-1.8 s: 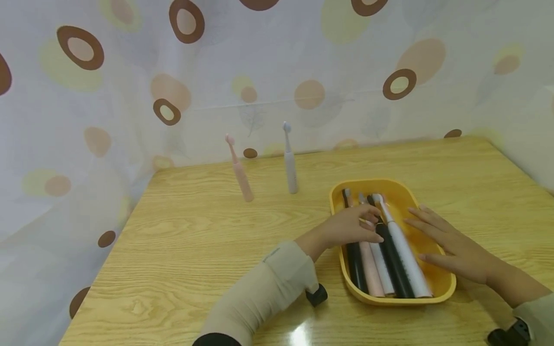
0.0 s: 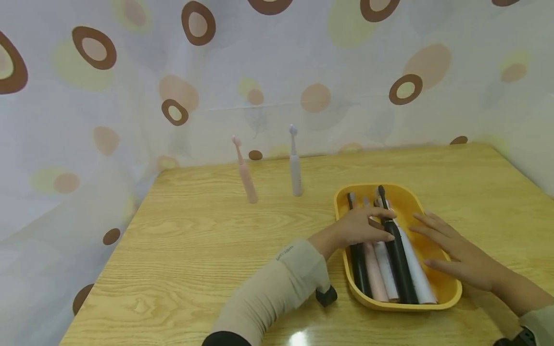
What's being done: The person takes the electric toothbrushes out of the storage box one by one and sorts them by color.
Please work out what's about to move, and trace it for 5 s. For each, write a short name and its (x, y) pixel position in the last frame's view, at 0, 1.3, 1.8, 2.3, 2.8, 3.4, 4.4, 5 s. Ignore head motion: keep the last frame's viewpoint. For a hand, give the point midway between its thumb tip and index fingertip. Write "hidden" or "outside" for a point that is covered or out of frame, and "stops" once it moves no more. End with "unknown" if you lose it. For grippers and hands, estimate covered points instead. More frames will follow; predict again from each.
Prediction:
black electric toothbrush with dark bristles: (395, 243) (392, 239) (392, 238) (374, 224) (331, 201) (288, 188) (221, 178) (196, 181)
left hand: (397, 225) (395, 224) (399, 231) (382, 217) (340, 196) (298, 184) (232, 174) (209, 177)

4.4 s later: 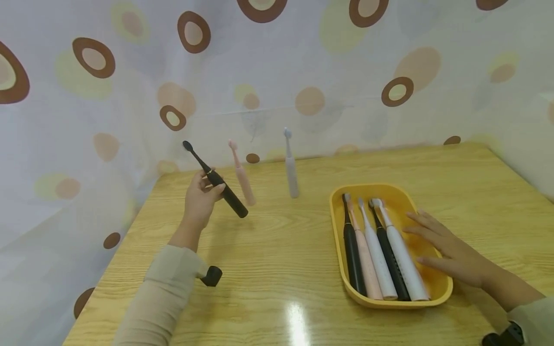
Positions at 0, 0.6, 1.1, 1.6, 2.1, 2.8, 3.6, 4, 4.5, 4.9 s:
black electric toothbrush with dark bristles: (217, 181) (193, 184) (186, 189) stops
left hand: (229, 177) (206, 180) (200, 185) (198, 185) (199, 187) (199, 186) (196, 187) (192, 191) (197, 197) (213, 195)

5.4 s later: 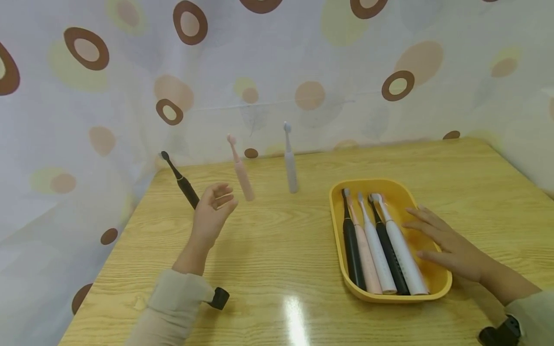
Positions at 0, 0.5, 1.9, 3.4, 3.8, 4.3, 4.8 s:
left hand: (241, 192) (269, 194) (357, 214) (390, 210) (392, 209) (396, 209) (393, 203)

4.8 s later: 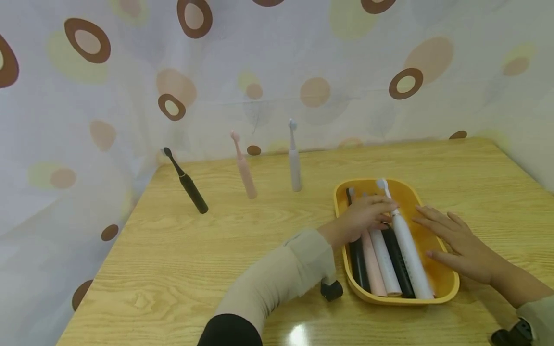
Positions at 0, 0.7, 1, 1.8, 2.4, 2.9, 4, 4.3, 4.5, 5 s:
white electric toothbrush: (405, 235) (402, 233) (403, 231) (382, 208) (334, 178) (302, 171) (288, 167) stops
left hand: (400, 204) (403, 211) (414, 223) (388, 204) (340, 178) (310, 169) (297, 166) stops

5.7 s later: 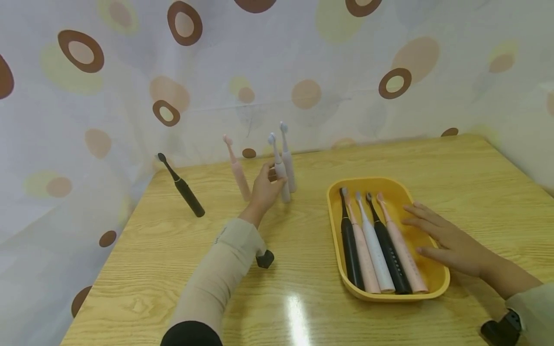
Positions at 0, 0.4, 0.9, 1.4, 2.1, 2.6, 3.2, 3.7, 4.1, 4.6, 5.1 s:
left hand: (289, 170) (286, 173) (285, 179) (297, 184) (326, 190) (335, 184) (343, 180) (342, 176) (344, 178) (349, 179) (353, 177)

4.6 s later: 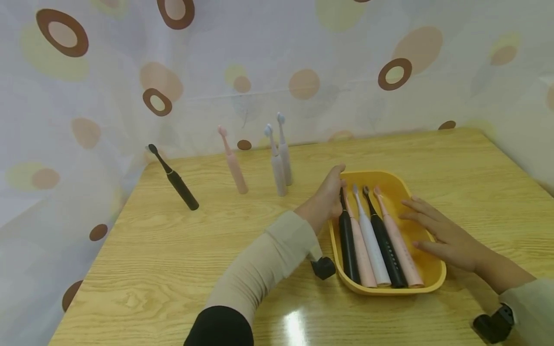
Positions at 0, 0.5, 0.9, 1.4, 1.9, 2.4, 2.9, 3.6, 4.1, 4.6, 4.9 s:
black electric toothbrush with striped bristles: (346, 231) (349, 228) (351, 224) (354, 223) (355, 223) (359, 229) (351, 218) (318, 190) (283, 190) (247, 192) (229, 191)
left hand: (347, 173) (351, 171) (344, 164) (358, 183) (363, 211) (367, 224) (358, 211) (325, 185) (292, 185) (258, 188) (239, 188)

